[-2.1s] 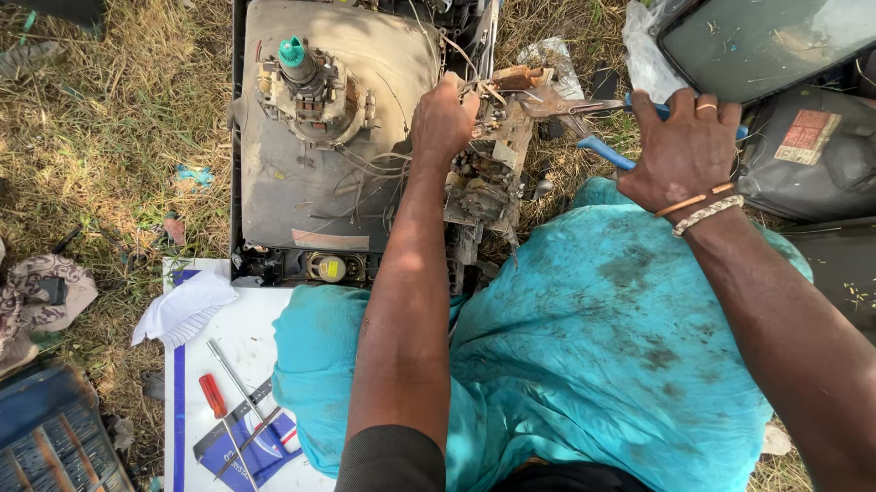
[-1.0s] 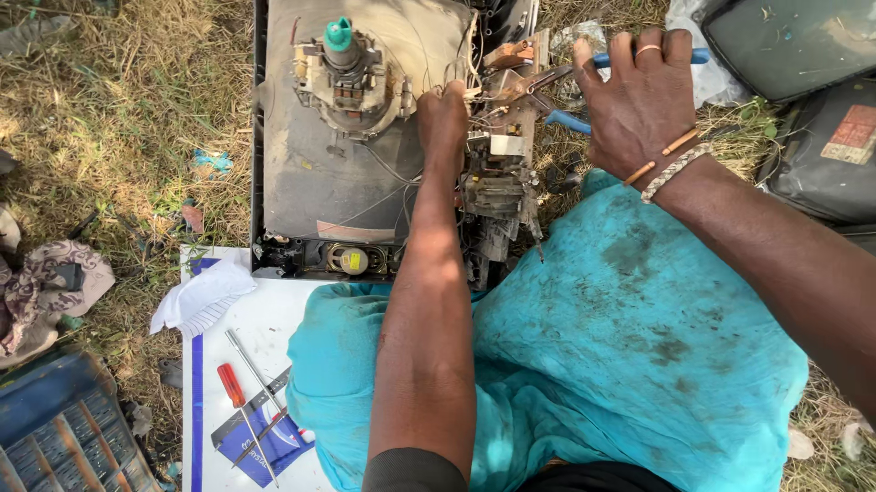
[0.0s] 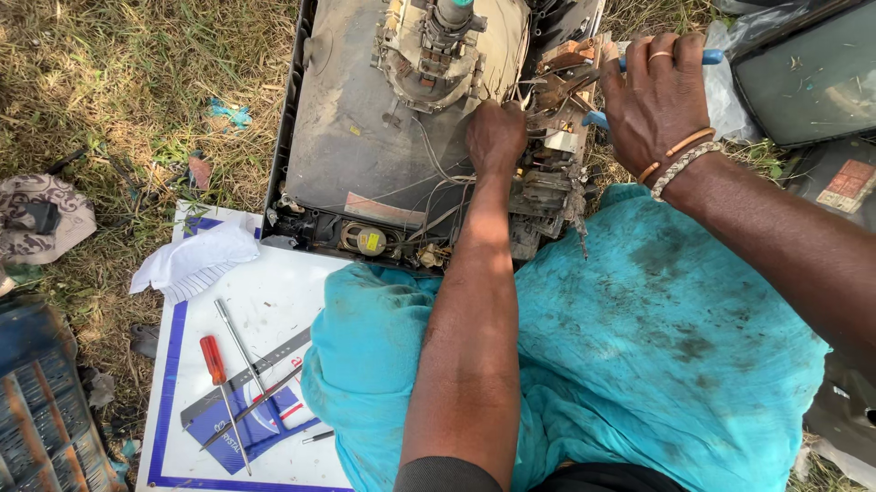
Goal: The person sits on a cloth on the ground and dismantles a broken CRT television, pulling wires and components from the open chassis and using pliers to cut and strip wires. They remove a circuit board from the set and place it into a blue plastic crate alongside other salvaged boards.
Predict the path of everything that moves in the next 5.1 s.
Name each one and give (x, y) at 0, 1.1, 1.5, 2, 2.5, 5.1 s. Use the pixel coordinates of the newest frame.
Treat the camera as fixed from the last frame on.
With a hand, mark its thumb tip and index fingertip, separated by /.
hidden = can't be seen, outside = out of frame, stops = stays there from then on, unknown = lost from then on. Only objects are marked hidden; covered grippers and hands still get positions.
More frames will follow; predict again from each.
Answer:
blue-handled metal snips: (582, 85) (597, 100) (582, 98) (637, 98) (640, 67) hidden
bunch of thin wires: (509, 101) (522, 91) (517, 90) (459, 64) (469, 10) outside
left hand: (511, 105)/(508, 121) (522, 98)/(522, 117) (523, 100)/(526, 118) (461, 65)/(465, 77) (473, 20)/(472, 18) (375, 341)/(373, 326)
right hand: (621, 95)/(627, 56) (639, 122)/(638, 63) (624, 112)/(627, 74) (675, 167)/(691, 102) (655, 124)/(690, 49) unknown

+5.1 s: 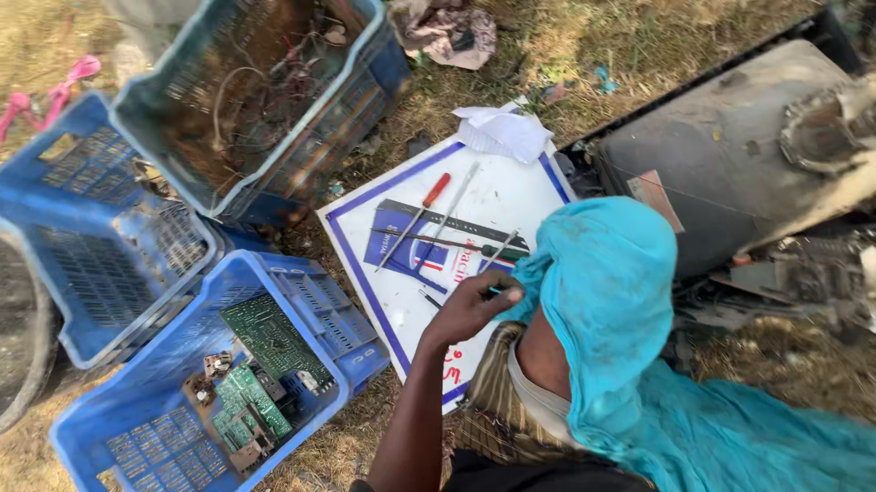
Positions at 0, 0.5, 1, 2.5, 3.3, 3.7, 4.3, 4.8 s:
dusty brown TV circuit board: (808, 280) (808, 280) (808, 280) (808, 280) (808, 280) (781, 255) (800, 210) (807, 219)
left hand: (523, 297)/(522, 290) (351, 260)/(348, 250) (337, 297)/(339, 274) (441, 330)/(442, 332) (547, 141)/(557, 114) (727, 309)/(748, 241) (702, 247)/(714, 195) (677, 236)/(712, 201)

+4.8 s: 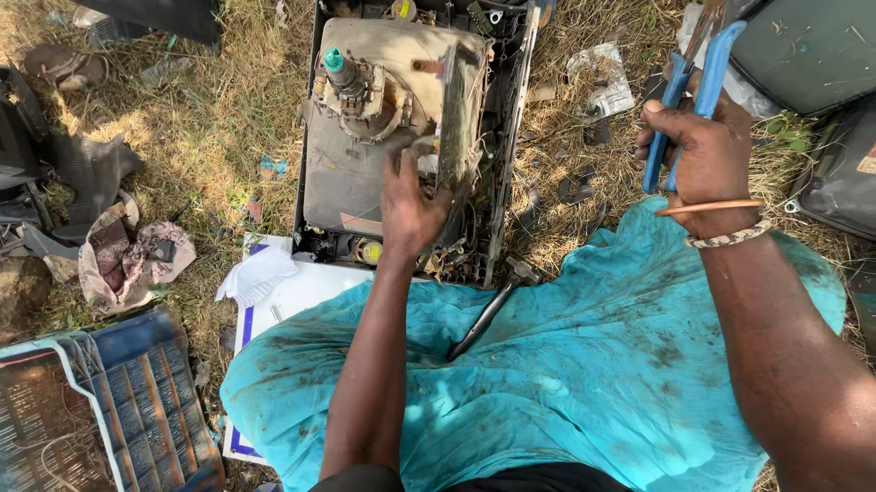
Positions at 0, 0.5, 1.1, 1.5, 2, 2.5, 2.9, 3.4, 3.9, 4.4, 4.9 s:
blue-handled metal snips: (698, 68) (659, 75) (690, 47) (668, 80) (665, 104) (626, 140) (615, 153) (673, 139) (681, 133) (664, 143) (723, 110)
dusty brown TV circuit board: (454, 130) (473, 139) (530, 148) (561, 180) (558, 181) (544, 184) (542, 184) (545, 182) (553, 175) (579, 173) (587, 177)
left hand: (443, 189)/(426, 149) (474, 185)/(444, 161) (497, 186)/(507, 157) (572, 218)/(573, 194) (572, 220)/(577, 197) (551, 221)/(556, 197) (547, 219)/(553, 196) (549, 216)/(554, 192) (566, 211)/(568, 190) (596, 207)/(597, 185) (611, 212)/(608, 189)
right hand: (654, 104)/(662, 90) (619, 111)/(628, 83) (644, 90)/(654, 67) (661, 123)/(664, 122) (726, 142)/(702, 66) (682, 172)/(654, 123) (663, 180)/(654, 146) (735, 174)/(713, 115) (759, 145)/(709, 82) (708, 125)/(718, 106) (820, 106)/(780, 88)

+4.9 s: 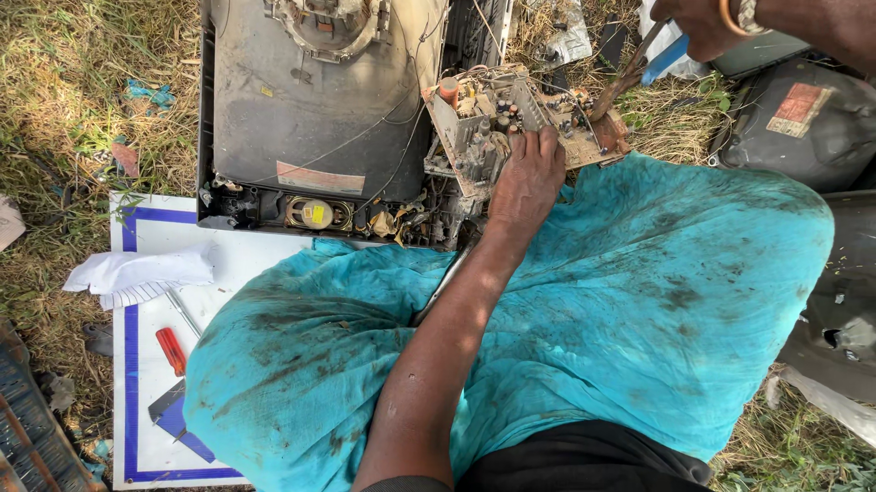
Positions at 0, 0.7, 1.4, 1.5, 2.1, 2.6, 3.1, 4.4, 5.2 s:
blue-handled metal snips: (641, 66) (636, 95) (648, 42) (647, 32) (574, 110) (568, 124) (599, 77) (504, 86) (561, 45)
dusty brown TV circuit board: (523, 127) (511, 131) (508, 127) (505, 129) (479, 131) (480, 133) (473, 124) (453, 151) (479, 202)
left hand: (543, 165)/(541, 141) (529, 173)/(531, 149) (517, 167)/(523, 145) (515, 169)/(519, 145) (482, 172)/(487, 141) (486, 174)/(492, 146) (479, 161)/(485, 136) (417, 207)/(432, 172) (441, 259)/(452, 217)
right hand: (720, 67)/(688, 48) (694, 93)/(626, 60) (732, 83)/(697, 43) (731, 82)/(721, 8) (634, 142)/(607, 75) (634, 155)/(605, 95) (612, 134)/(626, 73) (494, 134)/(494, 125) (553, 134)/(544, 91)

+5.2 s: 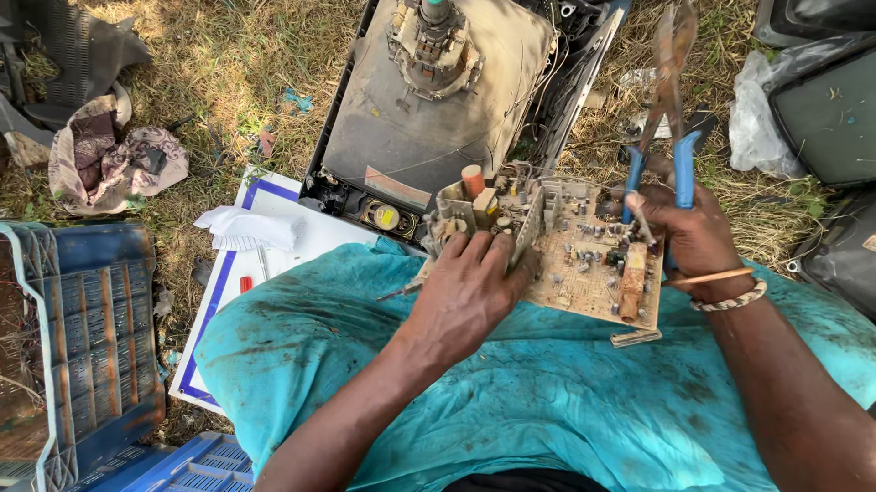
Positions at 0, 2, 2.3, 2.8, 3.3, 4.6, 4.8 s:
blue-handled metal snips: (665, 123) (710, 134) (748, 86) (722, 145) (691, 189) (673, 176) (682, 171)
dusty brown TV circuit board: (550, 246) (558, 163) (553, 162) (564, 175) (571, 183) (590, 186) (596, 182)
left hand: (501, 285)/(521, 251) (574, 143)/(582, 107) (576, 136)/(579, 110) (579, 148)/(584, 130) (603, 153)/(602, 136) (557, 132)/(559, 108) (567, 132)/(562, 109)
right hand: (639, 202)/(641, 161) (712, 145)/(722, 107) (701, 158)/(724, 118) (696, 202)/(751, 143) (671, 245)/(713, 203) (660, 225)/(703, 182) (671, 226)/(723, 176)

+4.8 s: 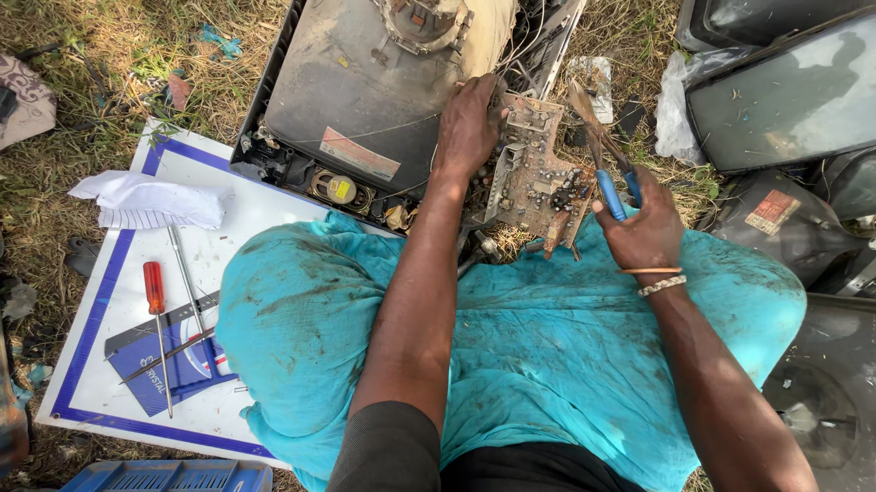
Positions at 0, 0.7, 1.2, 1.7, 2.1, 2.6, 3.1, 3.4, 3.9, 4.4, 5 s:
blue-handled metal snips: (604, 157) (657, 122) (657, 110) (658, 108) (656, 109) (639, 154) (618, 152) (610, 156) (709, 169) (655, 143) (621, 125)
dusty brown TV circuit board: (527, 164) (537, 167) (542, 170) (545, 169) (545, 170) (546, 172) (533, 174) (531, 177) (530, 181) (537, 184) (547, 187)
left hand: (502, 113)/(497, 90) (518, 114)/(526, 83) (517, 134)/(551, 97) (525, 131)/(554, 87) (528, 134)/(555, 88) (519, 125)/(555, 96) (537, 113)/(534, 93) (520, 116)/(518, 90) (520, 123)/(518, 115) (524, 115)/(518, 115) (520, 112)/(522, 106)
right hand: (593, 207)/(636, 162) (716, 147)/(688, 87) (722, 136)/(687, 70) (744, 128)/(692, 65) (741, 138)/(694, 71) (624, 208)/(660, 171) (594, 203)/(614, 180) (588, 207)/(614, 178) (653, 198)/(653, 180) (661, 202)/(701, 131) (682, 159)/(659, 87)

